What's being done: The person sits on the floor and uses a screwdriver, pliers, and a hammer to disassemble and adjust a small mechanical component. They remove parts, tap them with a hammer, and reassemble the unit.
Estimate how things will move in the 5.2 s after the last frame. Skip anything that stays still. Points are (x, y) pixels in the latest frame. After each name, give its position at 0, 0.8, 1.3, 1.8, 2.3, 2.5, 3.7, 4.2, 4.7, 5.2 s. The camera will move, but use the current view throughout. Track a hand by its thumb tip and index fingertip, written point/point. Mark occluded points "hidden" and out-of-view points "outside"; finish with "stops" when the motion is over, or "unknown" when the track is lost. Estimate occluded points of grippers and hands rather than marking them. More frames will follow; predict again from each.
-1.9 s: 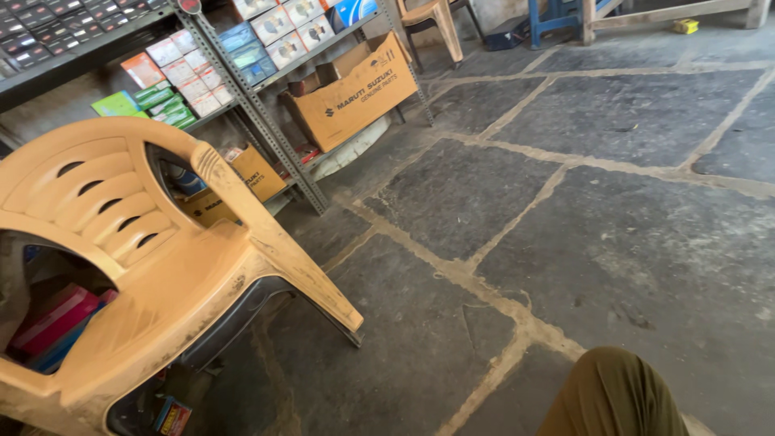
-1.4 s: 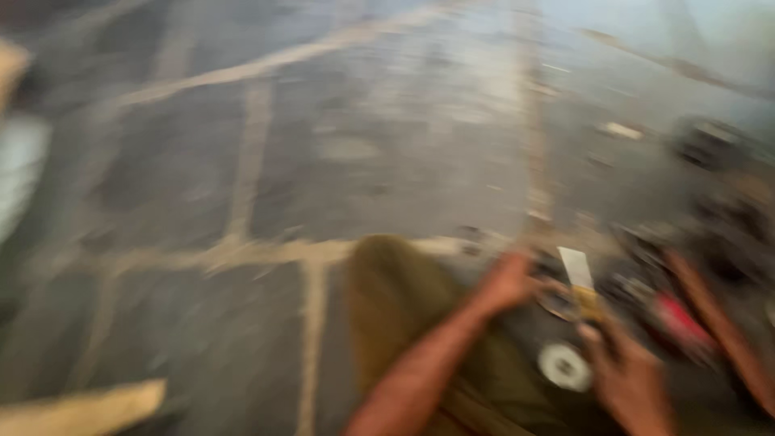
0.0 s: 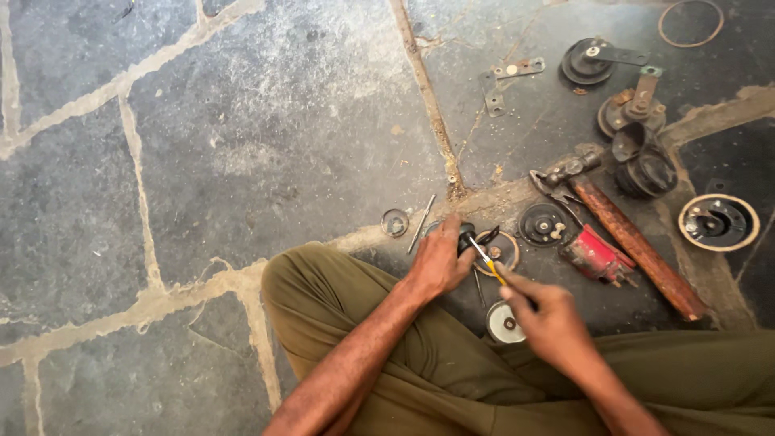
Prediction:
black screwdriver handle: (526, 299) (519, 312) (514, 301) (523, 295) (521, 307) (523, 297) (530, 288) (529, 269) (532, 274) (523, 294)
right hand: (503, 292)/(495, 264) (503, 293)/(496, 269) (504, 303)/(493, 265) (506, 300)/(504, 268) (511, 294)/(503, 271) (511, 293)/(519, 272) (531, 302)/(516, 271) (541, 273)/(542, 260) (532, 283)/(533, 266) (519, 303)/(511, 266)

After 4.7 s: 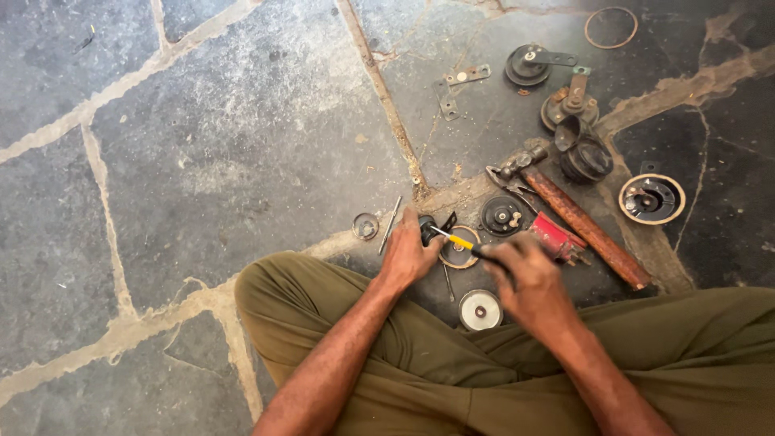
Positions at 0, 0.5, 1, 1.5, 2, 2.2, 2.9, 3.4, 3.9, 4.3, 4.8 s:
yellow-sleeved screwdriver shaft: (458, 240) (458, 251) (464, 253) (464, 254) (465, 259) (468, 262) (462, 260) (463, 258) (462, 255) (463, 259) (467, 263)
black screwdriver handle: (490, 258) (486, 280) (486, 280) (486, 285) (487, 290) (493, 289) (497, 309) (483, 282) (486, 285) (497, 303) (492, 287)
left hand: (441, 238)/(418, 216) (444, 244)/(430, 217) (446, 246)/(429, 219) (450, 246)/(433, 219) (446, 249)/(433, 222) (445, 247)/(430, 218) stops
right hand: (492, 267)/(490, 251) (484, 290)/(474, 255) (479, 281)/(481, 259) (479, 286)/(477, 260) (475, 285)/(475, 259) (475, 284)/(476, 264) (475, 280)/(464, 267) (472, 276)/(475, 248) (469, 282)/(470, 250) (484, 275)/(467, 261) (475, 288)/(476, 269)

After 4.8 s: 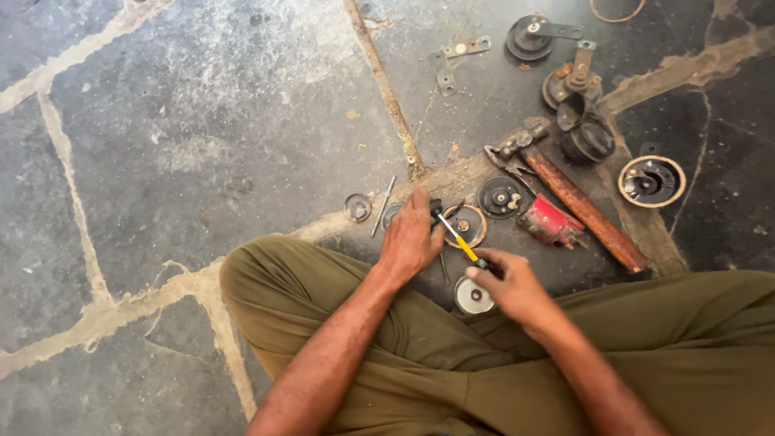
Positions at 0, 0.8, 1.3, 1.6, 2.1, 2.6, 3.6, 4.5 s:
black screwdriver handle: (489, 269) (497, 286) (489, 270) (496, 297) (500, 293) (483, 271) (494, 289) (495, 257)
right hand: (472, 271)/(472, 250) (483, 257)/(468, 243) (471, 271)/(473, 247) (478, 262)/(464, 249) (478, 262)/(468, 246) (463, 271)/(465, 247) (485, 257)/(467, 249) (484, 259)/(485, 235)

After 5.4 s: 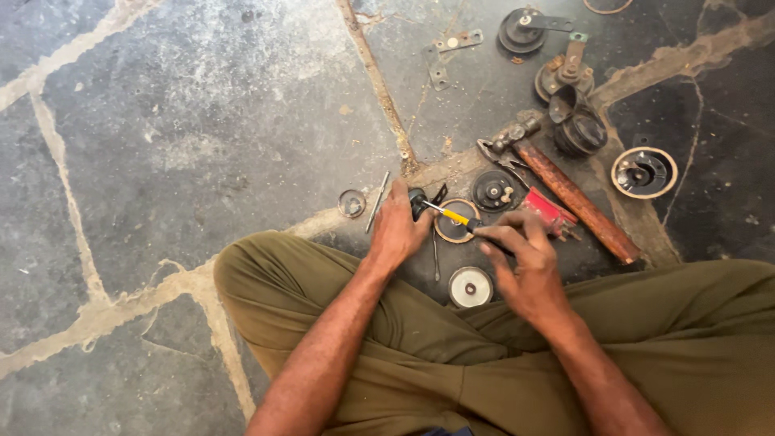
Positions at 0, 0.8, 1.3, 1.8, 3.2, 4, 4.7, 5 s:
black round horn housing with bracket: (418, 202) (420, 204) (402, 188) (410, 188) (391, 188) (358, 196) stops
yellow-sleeved screwdriver shaft: (454, 216) (456, 222) (520, 177) (495, 241) (483, 243) (485, 217) stops
black screwdriver handle: (490, 236) (487, 244) (517, 226) (489, 193) (455, 231) (402, 220) stops
left hand: (435, 212)/(406, 187) (436, 215)/(409, 188) (380, 177)/(425, 177) (371, 170)/(425, 170) (356, 176)/(405, 169) (330, 195)/(363, 175) (333, 197)/(363, 177) (338, 197)/(367, 177)
right hand: (491, 240)/(491, 222) (482, 255)/(488, 225) (517, 222)/(506, 210) (500, 221)/(483, 198) (485, 252)/(488, 242) (512, 217)/(508, 212) (518, 213)/(509, 212) (520, 211)/(510, 211)

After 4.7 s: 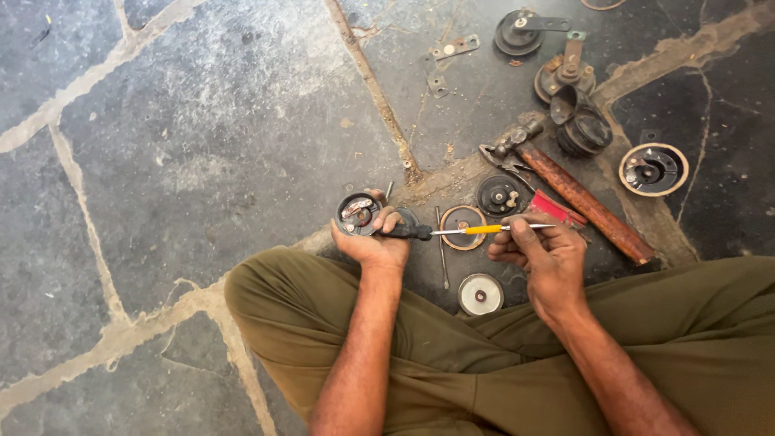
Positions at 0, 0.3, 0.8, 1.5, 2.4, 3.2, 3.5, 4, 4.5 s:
black round horn housing with bracket: (358, 213) (361, 215) (381, 215) (428, 213) (450, 206) (447, 217) (451, 215) (467, 224) (455, 209)
yellow-sleeved screwdriver shaft: (483, 229) (486, 227) (469, 234) (511, 224) (482, 239) (473, 234) (471, 233) (491, 232) (490, 229)
black screwdriver handle: (407, 231) (409, 233) (420, 239) (453, 242) (512, 266) (490, 262) (496, 263) (523, 250) (520, 252)
left hand: (333, 213)/(362, 192) (338, 213)/(366, 192) (357, 211)/(390, 197) (404, 201)/(429, 198) (421, 193)/(458, 199) (421, 191)/(454, 193) (427, 189)/(470, 196) (445, 196)/(467, 206) (436, 190)/(459, 191)
right hand: (519, 224)/(510, 222) (521, 221)/(511, 221) (494, 232)/(491, 229) (488, 225)/(466, 220) (496, 264)/(495, 240) (481, 266)/(484, 231) (483, 256)/(478, 236) (506, 247)/(501, 238) (501, 252)/(501, 226)

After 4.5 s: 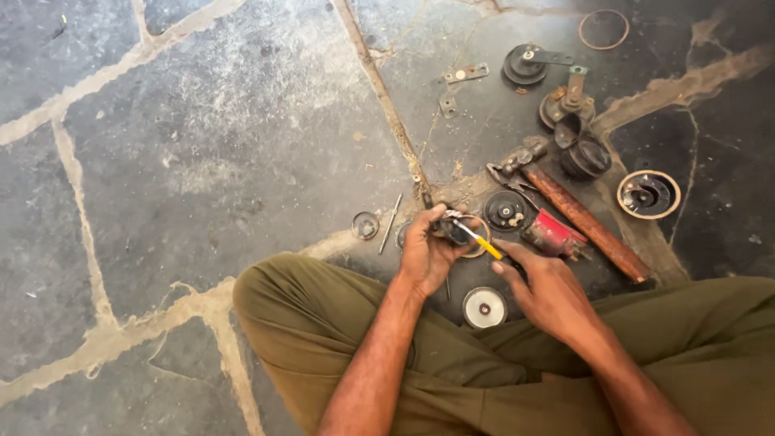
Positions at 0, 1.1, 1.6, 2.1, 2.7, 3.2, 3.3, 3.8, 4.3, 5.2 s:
black round horn housing with bracket: (453, 228) (445, 213) (446, 206) (454, 212) (457, 221) (457, 224) (456, 222) (445, 216) stops
yellow-sleeved screwdriver shaft: (487, 246) (473, 235) (475, 239) (476, 234) (477, 241) (482, 234) (486, 231) (470, 234) (466, 239) (461, 229)
black screwdriver handle: (515, 268) (494, 267) (494, 270) (500, 265) (496, 268) (493, 265) (493, 265) (490, 262) (487, 265) hidden
left hand: (435, 209)/(457, 211) (407, 200)/(445, 185) (458, 221)/(450, 182) (461, 234)/(452, 195) (462, 233)/(455, 203) (461, 240)/(445, 205) (460, 239)/(444, 203) (415, 201)/(449, 208) (409, 198)/(448, 206) (462, 231)/(461, 224)
right hand: (498, 268)/(497, 244) (480, 258)/(477, 225) (479, 250)/(477, 219) (481, 257)/(479, 225) (484, 253)/(483, 230) (494, 242)/(481, 230) (497, 239)/(483, 228) (478, 254)/(473, 226) (478, 260)/(469, 230) (474, 260)/(468, 231)

